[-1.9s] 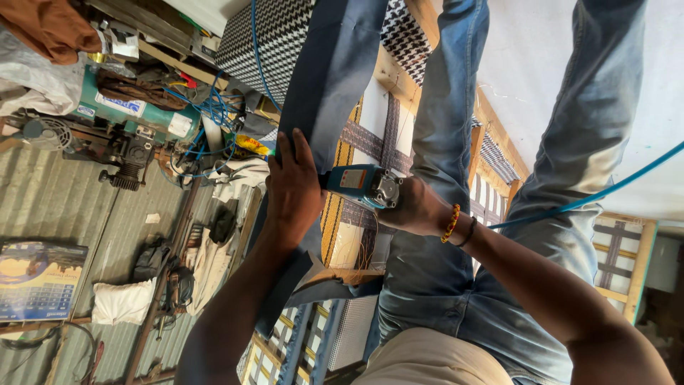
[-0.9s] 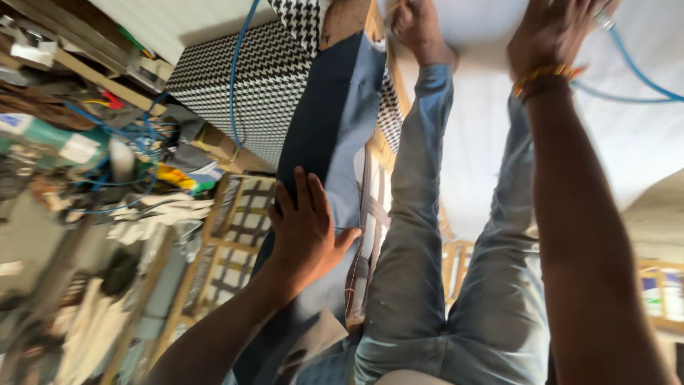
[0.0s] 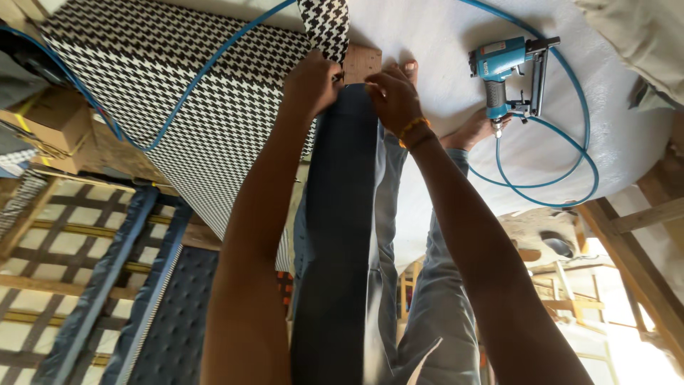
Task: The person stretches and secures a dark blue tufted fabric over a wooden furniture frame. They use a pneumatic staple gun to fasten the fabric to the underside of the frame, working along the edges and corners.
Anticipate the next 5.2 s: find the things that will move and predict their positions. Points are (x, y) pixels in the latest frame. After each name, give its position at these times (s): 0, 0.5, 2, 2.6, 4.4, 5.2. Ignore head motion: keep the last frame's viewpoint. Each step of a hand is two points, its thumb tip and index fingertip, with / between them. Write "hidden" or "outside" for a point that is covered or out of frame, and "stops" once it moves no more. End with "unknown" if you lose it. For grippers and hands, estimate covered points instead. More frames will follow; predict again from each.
houndstooth fabric flap: (325, 28) (328, 36) (379, 62) (383, 66) (367, 62) (331, 70)
left hand: (339, 85)/(336, 74) (334, 74)/(333, 68) (337, 94)/(332, 90) (341, 87)/(341, 87) (338, 85)/(331, 82) (334, 83)/(330, 79)
right hand: (370, 87)/(369, 80) (391, 71)/(391, 73) (404, 75)/(402, 77) (403, 84)/(405, 76) (404, 58)/(411, 42) (348, 73)/(346, 73)

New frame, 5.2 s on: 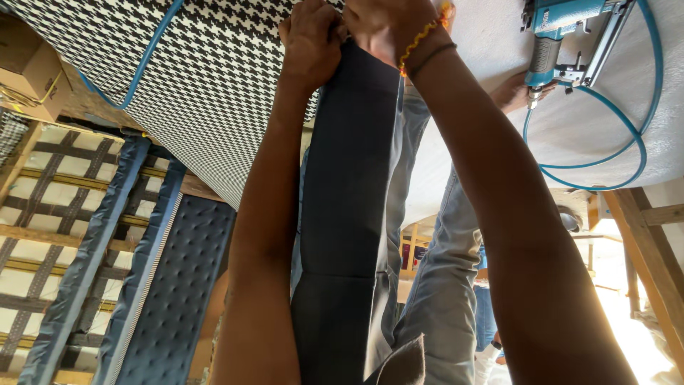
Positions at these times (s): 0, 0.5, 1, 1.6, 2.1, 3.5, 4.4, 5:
houndstooth fabric flap: (338, 11) (363, 19) (358, 13) (393, 18) (393, 16) (404, 27) outside outside
left hand: (341, 27)/(336, 22) (347, 35)/(351, 30) (358, 26)/(350, 27) (375, 48)/(366, 31) (379, 31)/(369, 35) (383, 64)/(360, 11) outside outside/(321, 11)
right hand: (358, 15)/(357, 16) (386, 36)/(397, 39) unknown

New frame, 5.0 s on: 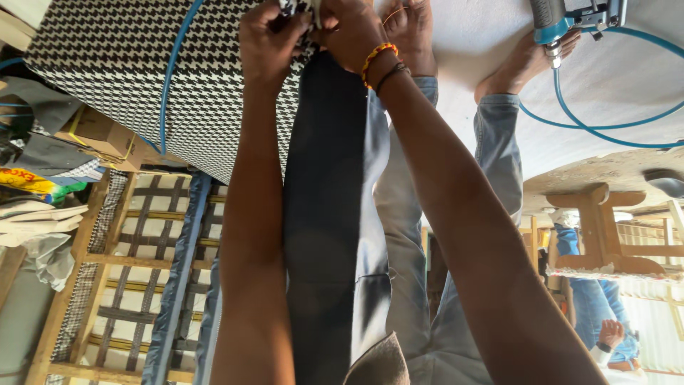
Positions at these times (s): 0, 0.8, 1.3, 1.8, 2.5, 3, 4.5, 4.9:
houndstooth fabric flap: (301, 19) (308, 24) (316, 19) (336, 10) (335, 16) (342, 15) (355, 13) (349, 13)
left hand: (303, 12)/(294, 33) outside/(294, 17) (319, 47)/(296, 24) (321, 48)/(308, 28) (319, 39)/(313, 34) (322, 35)/(316, 32) (347, 41)/(336, 48) (351, 40)/(327, 9)
right hand: (311, 36)/(324, 18) (317, 36)/(321, 21) (315, 34)/(319, 17) (332, 32)/(343, 18) (352, 16)/(367, 28) (361, 10)/(358, 14) (370, 4)/(374, 33) (375, 0)/(377, 5)

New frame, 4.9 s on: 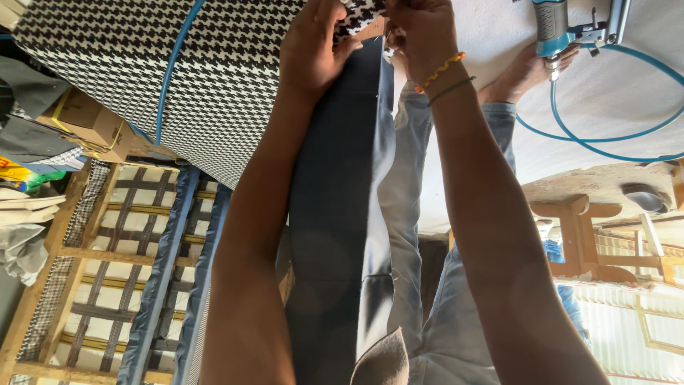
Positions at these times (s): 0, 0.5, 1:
houndstooth fabric flap: (361, 13) (365, 20) (375, 20)
left hand: (361, 40)/(341, 7) (347, 45)/(341, 19) (347, 43)/(348, 30)
right hand: (388, 2)/(390, 7) (410, 14)/(407, 8) (410, 17)/(405, 9)

